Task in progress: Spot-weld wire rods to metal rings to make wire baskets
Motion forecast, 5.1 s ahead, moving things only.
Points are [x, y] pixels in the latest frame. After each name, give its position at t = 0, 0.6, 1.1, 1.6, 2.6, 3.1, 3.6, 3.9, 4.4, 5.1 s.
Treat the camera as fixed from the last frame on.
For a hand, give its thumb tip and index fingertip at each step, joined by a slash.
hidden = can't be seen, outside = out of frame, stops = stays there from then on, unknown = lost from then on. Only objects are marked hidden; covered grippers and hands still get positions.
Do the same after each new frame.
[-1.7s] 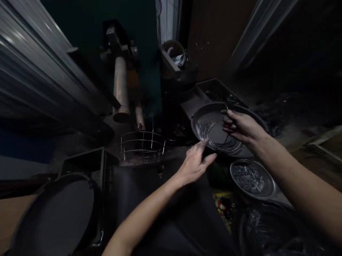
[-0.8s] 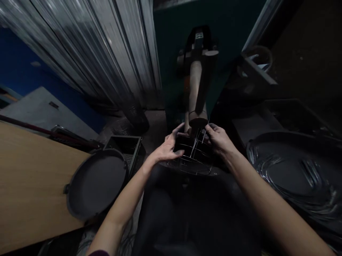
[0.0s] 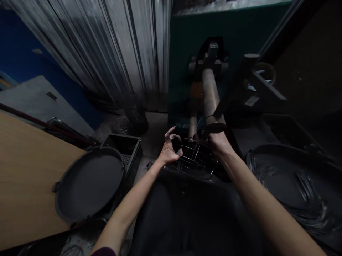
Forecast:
round wire basket with arched handle: [194, 154] [196, 156] [217, 184] [211, 222] [200, 208] [196, 205] [197, 198] [201, 173] [199, 157] [200, 155]
left hand: [181, 151]/[174, 128] [180, 149]/[176, 125] [200, 206]/[213, 192] [196, 195]/[191, 166] [231, 183]/[232, 188] [199, 212]/[205, 198] [184, 210]/[190, 183] [193, 186]/[191, 165] [194, 165]/[186, 143] [192, 156]/[186, 133]
right hand: [203, 125]/[205, 128] [204, 120]/[208, 123] [226, 152]/[234, 156] [240, 193]/[230, 181] [205, 222]/[198, 205] [199, 220]/[195, 221] [194, 188]/[200, 186] [201, 156]/[205, 155] [201, 135]/[208, 136] [199, 131]/[206, 132]

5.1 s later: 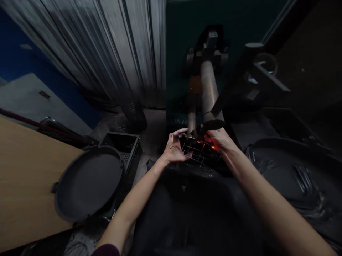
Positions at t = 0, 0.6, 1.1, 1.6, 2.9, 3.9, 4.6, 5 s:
round wire basket with arched handle: [199, 151] [194, 154] [192, 151] [198, 157] outside outside [208, 234] [207, 223]
left hand: [191, 152]/[184, 129] [184, 150]/[178, 135] [184, 147]/[176, 131] [184, 166]/[179, 138] [191, 187]/[188, 184] [196, 177]/[200, 168] [187, 151]/[190, 148] [188, 144]/[189, 143]

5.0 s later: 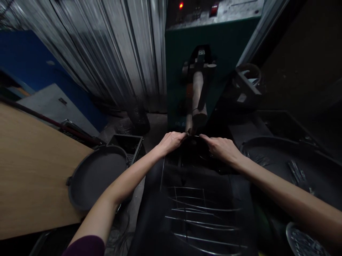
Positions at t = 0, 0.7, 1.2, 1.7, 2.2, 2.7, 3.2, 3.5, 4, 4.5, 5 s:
round wire basket with arched handle: [200, 203] [201, 203] [198, 200] [195, 189] [198, 186] [188, 160] [180, 152] [179, 150] [176, 146] [172, 144] [172, 146]
short straight wire rod: hidden hidden hidden hidden hidden hidden hidden [208, 150] [195, 140] [194, 137] hidden
left hand: [184, 139]/[186, 139] [186, 137]/[186, 138] [185, 137]/[184, 138] [184, 137]/[184, 138] [159, 180]/[167, 190] [162, 153]/[165, 162] [160, 146]/[164, 150] [159, 144]/[163, 147] [156, 140]/[159, 144] [155, 136]/[159, 140] [155, 136]/[159, 139]
right hand: [211, 144]/[200, 135] [206, 140]/[204, 138] [204, 140]/[205, 141] [209, 146]/[210, 152] [251, 164]/[239, 159] [317, 250]/[318, 248] [287, 211]/[279, 209] [209, 151]/[209, 154] [196, 142]/[198, 144] [193, 138]/[198, 139] [199, 141]/[203, 144]

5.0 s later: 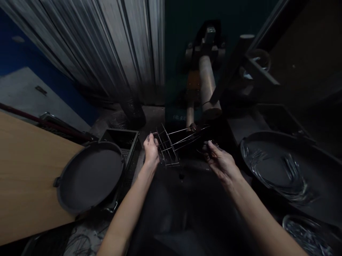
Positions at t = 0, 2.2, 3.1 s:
round wire basket with arched handle: [172, 144] [179, 152] [175, 149]
left hand: [152, 133]/[157, 136] [164, 146]/[165, 148] [157, 144]/[160, 146]
right hand: [204, 139]/[208, 142] [321, 237]/[331, 248] [203, 141]/[206, 145]

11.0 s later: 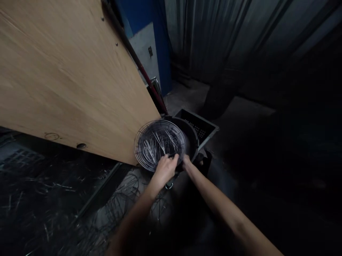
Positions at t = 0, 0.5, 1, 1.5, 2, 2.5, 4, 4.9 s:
round wire basket frame: hidden [162, 144] hidden outside outside outside outside outside
left hand: [170, 166]/[177, 158] [181, 156]/[176, 152] unknown

